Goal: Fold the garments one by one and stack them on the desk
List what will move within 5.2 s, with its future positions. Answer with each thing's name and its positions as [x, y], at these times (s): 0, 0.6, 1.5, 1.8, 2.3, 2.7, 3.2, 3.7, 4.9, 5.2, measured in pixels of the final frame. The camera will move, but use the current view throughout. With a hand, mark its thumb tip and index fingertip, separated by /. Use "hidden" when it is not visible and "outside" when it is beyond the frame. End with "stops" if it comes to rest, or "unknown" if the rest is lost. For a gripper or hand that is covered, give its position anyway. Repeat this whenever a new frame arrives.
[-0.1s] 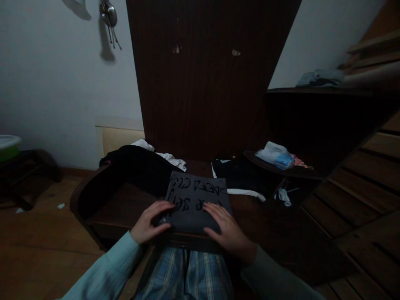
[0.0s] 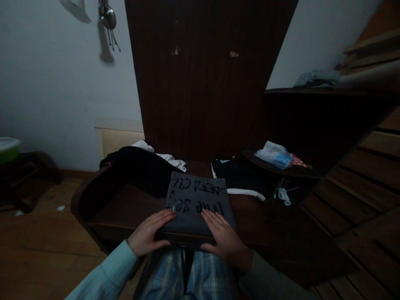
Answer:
gray T-shirt with black lettering: [198, 206] [201, 203] [190, 183] [187, 198] [187, 196] [188, 198] [189, 205] [190, 208] [198, 197] [236, 168]
left hand: [170, 241]/[176, 216] [183, 206]/[184, 197] [158, 174]/[170, 178] [154, 173]/[157, 172] [172, 193]/[166, 185] [169, 199]/[173, 193] [167, 206]/[170, 199] [163, 212]/[157, 216] [174, 197]/[177, 185] [215, 168]/[217, 157]
right hand: [203, 246]/[200, 215] [191, 236]/[193, 211] [213, 164]/[205, 172] [208, 214]/[202, 220] [212, 188]/[210, 183] [211, 185]/[211, 182] [211, 201]/[214, 204] [212, 196]/[215, 205] [219, 183]/[214, 175] [253, 159]/[249, 151]

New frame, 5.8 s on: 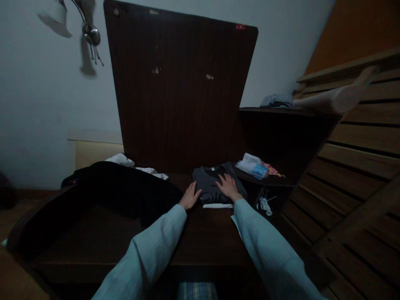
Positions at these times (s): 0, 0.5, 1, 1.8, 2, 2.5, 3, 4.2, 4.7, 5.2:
black T-shirt: [127, 188] [127, 188] [124, 192] [121, 205] [126, 216] [125, 222] [128, 221] [152, 232] [148, 239] [155, 233]
white garment: [139, 168] [139, 168] [139, 168] [139, 168] [139, 168] [138, 186] [135, 177] stops
left hand: [200, 190]/[196, 181] [144, 194]/[144, 184] [111, 195]/[103, 190] [110, 186]/[118, 187] [109, 187]/[121, 187] [109, 194]/[112, 194] [117, 196]/[113, 191] [147, 209]/[149, 199] [139, 192]/[145, 196] [119, 194]/[123, 190]
right hand: [216, 182]/[218, 175] [221, 179]/[224, 177] [156, 215]/[160, 207] [165, 220]/[162, 219] [159, 243]/[150, 248] [156, 203]/[153, 198] [157, 198]/[159, 189] [176, 189]/[177, 185] [165, 198]/[162, 195] [177, 194]/[176, 192]

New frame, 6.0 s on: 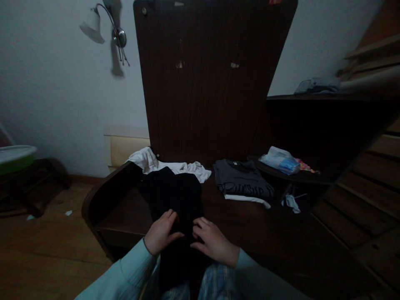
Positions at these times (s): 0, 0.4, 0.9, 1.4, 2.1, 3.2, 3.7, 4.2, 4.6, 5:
black T-shirt: [179, 217] [190, 214] [192, 213] [191, 214] [200, 210] [197, 217] [188, 224] [188, 230] [188, 224] [191, 222]
left hand: [181, 236]/[179, 225] [176, 214]/[174, 218] [166, 222]/[170, 220] [159, 211]/[163, 209] [196, 230]/[200, 229] [160, 215]/[167, 208] [188, 197]/[186, 174] [183, 191]/[183, 188] [157, 185]/[154, 185] [150, 177]/[147, 167]
right hand: [193, 245]/[193, 236] [226, 199]/[229, 201] [225, 223]/[225, 213] [228, 219]/[231, 217] [222, 212]/[220, 213] [247, 230]/[234, 210] [212, 179]/[201, 180] [205, 206]/[204, 194] [233, 177]/[231, 175] [229, 175]/[233, 162]

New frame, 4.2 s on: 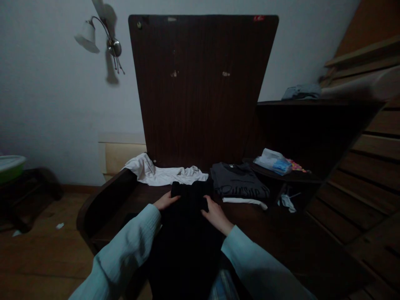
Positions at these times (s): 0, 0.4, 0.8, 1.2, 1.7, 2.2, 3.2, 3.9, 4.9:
black T-shirt: [188, 238] [187, 231] [191, 229] [190, 228] [188, 241] [190, 244] [186, 254] [182, 242] [177, 242]
left hand: [181, 198]/[181, 194] [154, 192]/[152, 192] [147, 185]/[144, 175] [162, 222]/[167, 211] [166, 213]/[168, 211] [159, 216]/[156, 216] [153, 216]/[153, 208] [173, 200]/[173, 194] [177, 196]/[173, 188]
right hand: [204, 211]/[202, 199] [230, 181]/[227, 179] [226, 179]/[229, 166] [215, 239]/[209, 228] [217, 241]/[219, 246] [221, 198]/[216, 200] [218, 198]/[216, 194] [190, 199]/[189, 188] [190, 197]/[198, 190]

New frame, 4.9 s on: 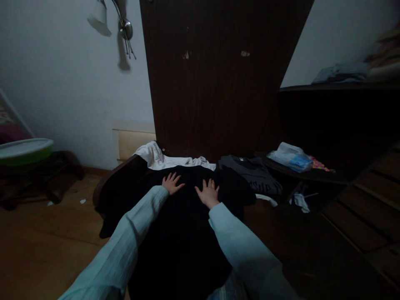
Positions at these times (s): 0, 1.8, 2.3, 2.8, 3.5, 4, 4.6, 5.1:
right hand: [196, 187]/[204, 181] [198, 191]/[197, 183] [198, 191]/[197, 184] [198, 191]/[197, 184] [194, 187]/[196, 193] [187, 186]/[190, 186] [175, 176]/[173, 170] [165, 165]/[162, 164]

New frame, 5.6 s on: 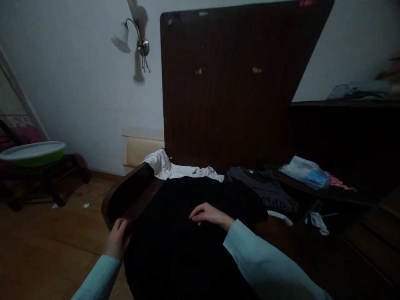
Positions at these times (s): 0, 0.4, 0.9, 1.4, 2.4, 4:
left hand: [128, 232]/[133, 225] [127, 229]/[129, 222] [124, 234]/[123, 232] [118, 234]/[117, 231] unknown
right hand: [192, 220]/[190, 218] [193, 215]/[190, 214] [195, 216]/[190, 208] [195, 214]/[192, 207] [194, 214]/[191, 207] [254, 203]/[253, 205]

